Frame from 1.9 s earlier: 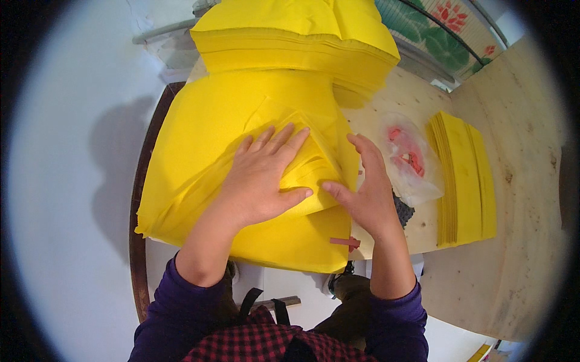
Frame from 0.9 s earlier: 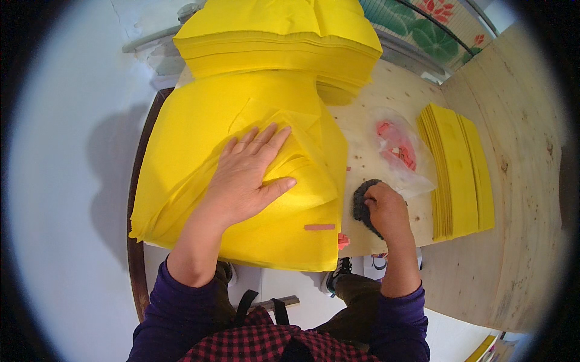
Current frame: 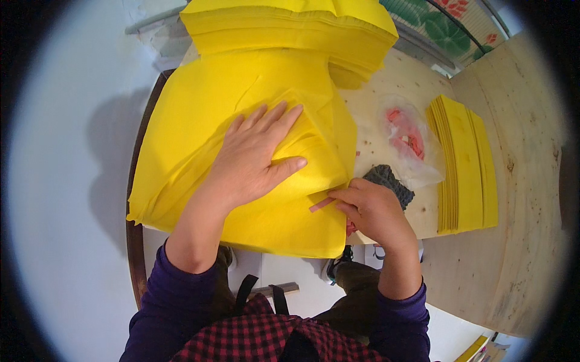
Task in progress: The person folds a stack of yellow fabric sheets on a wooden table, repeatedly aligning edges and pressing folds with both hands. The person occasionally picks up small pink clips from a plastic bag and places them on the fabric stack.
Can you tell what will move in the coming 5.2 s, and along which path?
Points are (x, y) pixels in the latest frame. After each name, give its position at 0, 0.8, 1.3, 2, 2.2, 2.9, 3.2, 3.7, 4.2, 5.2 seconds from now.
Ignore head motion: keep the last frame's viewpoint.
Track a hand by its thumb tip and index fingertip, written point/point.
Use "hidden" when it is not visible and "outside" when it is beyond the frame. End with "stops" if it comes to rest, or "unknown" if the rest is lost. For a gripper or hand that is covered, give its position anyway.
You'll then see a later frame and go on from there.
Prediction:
pink paper strip: (322, 205) (324, 205) (333, 207) (336, 228) (337, 227) (326, 219) (326, 219) (337, 230) (340, 231) (346, 235)
right hand: (340, 208)/(328, 203) (342, 206)/(338, 202) (350, 215)/(354, 210) (351, 239)/(352, 233) (352, 239)/(351, 231) (344, 233)/(341, 214) (336, 246)/(330, 214) (347, 246)/(339, 224) (347, 245)/(342, 223) (324, 166)/(351, 119)

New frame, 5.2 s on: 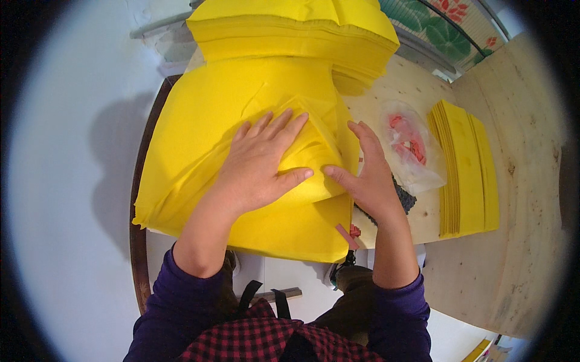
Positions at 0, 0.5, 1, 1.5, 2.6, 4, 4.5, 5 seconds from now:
right hand: (328, 172)/(354, 126) (330, 204)/(346, 135) (328, 173)/(351, 125) (339, 178)/(358, 123) (333, 184)/(352, 124) (333, 195)/(344, 146) (329, 182)/(347, 134) (333, 174)/(353, 131)

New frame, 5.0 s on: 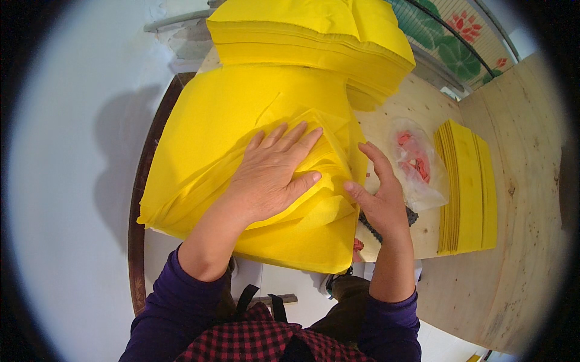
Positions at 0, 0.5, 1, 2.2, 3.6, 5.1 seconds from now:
dark gray textured cloth: (390, 222) (390, 222) (380, 220) (379, 216) (404, 220) (404, 220)
right hand: (342, 188)/(363, 147) (335, 198)/(356, 146) (382, 206)/(387, 195) (382, 201)/(386, 200) (340, 203)/(333, 181) (336, 231)/(339, 203)

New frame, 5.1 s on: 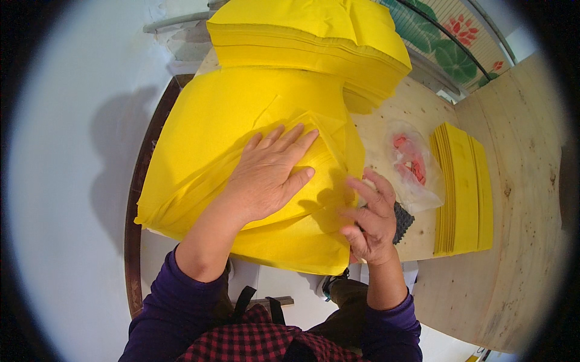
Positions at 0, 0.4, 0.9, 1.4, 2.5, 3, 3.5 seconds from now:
right hand: (332, 231)/(335, 204) (327, 218)/(331, 187) (336, 226)/(341, 197) (326, 223)/(333, 188) (324, 220)/(332, 178) (325, 221)/(331, 187) (339, 202)/(340, 191)

